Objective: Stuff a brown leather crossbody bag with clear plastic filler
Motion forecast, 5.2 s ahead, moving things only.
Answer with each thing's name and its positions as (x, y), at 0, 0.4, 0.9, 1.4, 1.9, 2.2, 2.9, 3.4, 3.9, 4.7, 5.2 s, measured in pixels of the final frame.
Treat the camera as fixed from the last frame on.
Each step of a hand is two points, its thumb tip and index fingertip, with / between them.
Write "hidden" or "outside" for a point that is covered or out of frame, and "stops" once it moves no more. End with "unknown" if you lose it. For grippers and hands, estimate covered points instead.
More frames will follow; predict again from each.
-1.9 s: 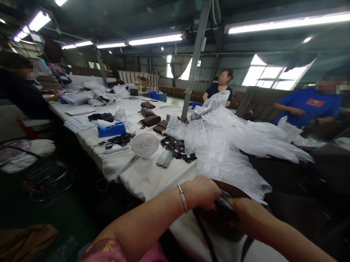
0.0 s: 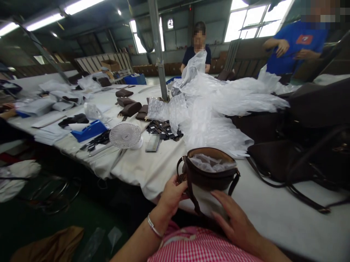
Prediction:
brown leather crossbody bag: (211, 173) (208, 177) (199, 208) (205, 200) (204, 223) (202, 203) (202, 189) (202, 203) (203, 197) (209, 192) (212, 186)
clear plastic filler: (212, 163) (211, 163) (209, 166) (207, 169) (206, 174) (207, 171) (206, 166) (206, 170) (205, 169) (208, 168) (201, 175)
left hand: (191, 180)/(188, 177) (173, 185)/(170, 174) (199, 168)/(200, 151) (191, 161)/(190, 163) (203, 133)/(200, 130) (143, 117)/(149, 126) (133, 125)/(134, 131) (188, 110)/(195, 113) (177, 105)/(184, 109) (202, 133)/(196, 130) (193, 142)/(189, 147)
right hand: (216, 215)/(211, 196) (196, 232)/(193, 231) (205, 174)/(203, 190) (206, 99)/(207, 121) (200, 109)/(199, 124) (271, 119)/(273, 129) (277, 123)/(275, 130) (180, 112)/(185, 112) (185, 112)/(188, 111) (191, 105)/(197, 110) (241, 144)/(237, 147)

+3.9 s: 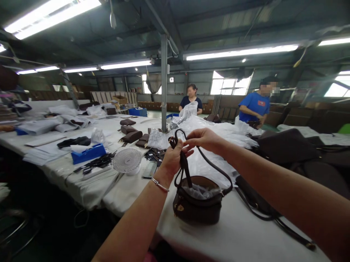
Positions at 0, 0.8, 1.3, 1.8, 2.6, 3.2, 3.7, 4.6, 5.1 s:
brown leather crossbody bag: (198, 202) (202, 201) (205, 200) (212, 195) (212, 195) (206, 202) (203, 206) (204, 206) (200, 206)
clear plastic filler: (200, 191) (204, 192) (203, 197) (209, 193) (210, 193) (206, 198) (203, 199) hidden hidden
small white wrapping strip: hidden hidden hidden hidden (242, 188) (200, 172) (199, 172) (198, 174) (198, 175)
left hand: (182, 138)/(186, 141) (197, 157)/(193, 155) (190, 163)/(188, 169) (197, 163)/(193, 169) (200, 167)/(197, 172) (195, 168)/(195, 172) (194, 168)/(192, 166) (207, 175)/(191, 156) (189, 164)/(190, 173)
right hand: (187, 143)/(188, 142) (190, 139)/(194, 142) (227, 171)/(225, 174) (223, 180)/(225, 179) (234, 194)/(233, 198) (208, 177)/(202, 177) (202, 178)/(198, 174) (204, 170)/(206, 173) (201, 175)/(201, 174)

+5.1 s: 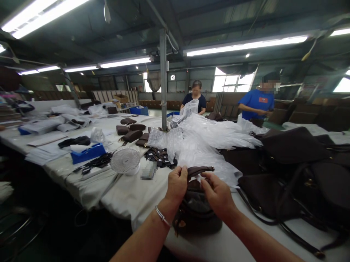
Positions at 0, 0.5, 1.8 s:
left hand: (187, 166)/(188, 175) (191, 172)/(192, 180) (196, 178)/(198, 185)
right hand: (199, 179)/(199, 178) (199, 174)/(200, 183) (196, 163)/(196, 168)

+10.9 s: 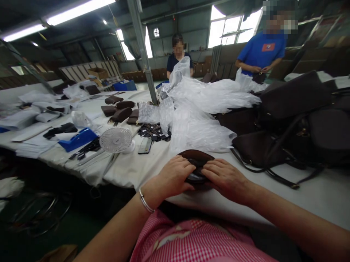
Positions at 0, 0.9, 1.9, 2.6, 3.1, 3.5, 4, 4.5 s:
clear plastic filler: (195, 177) (199, 170) hidden hidden hidden hidden hidden hidden
left hand: (195, 190)/(195, 174) (197, 163)/(195, 158) (205, 166)/(201, 160) (205, 163)/(203, 162) (206, 164)/(201, 163) (206, 164)/(201, 163) (205, 164)/(199, 163) (185, 176)/(189, 157)
right hand: (205, 181)/(202, 176) (211, 161)/(212, 165) (222, 166)/(217, 161) (221, 166)/(214, 158) (220, 157)/(220, 159) (223, 158)/(223, 162) (215, 160)/(219, 167) (205, 160)/(211, 168)

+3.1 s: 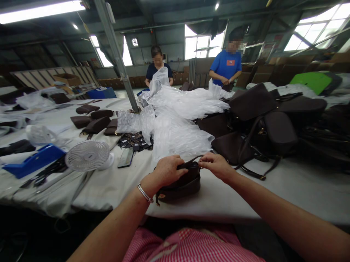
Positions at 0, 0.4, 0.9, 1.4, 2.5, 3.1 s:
brown leather crossbody bag: (180, 183) (179, 185) (176, 185) (171, 184) (170, 191) (165, 193)
left hand: (186, 171)/(182, 171) (186, 171)/(182, 171) (186, 172)/(180, 171) (167, 187)/(170, 167) (165, 183)/(166, 174) (151, 178)/(157, 174)
right hand: (199, 163)/(199, 165) (201, 163)/(202, 167) (194, 167)/(198, 173) (185, 168)/(190, 176) (160, 181)/(163, 186) (161, 178)/(164, 181)

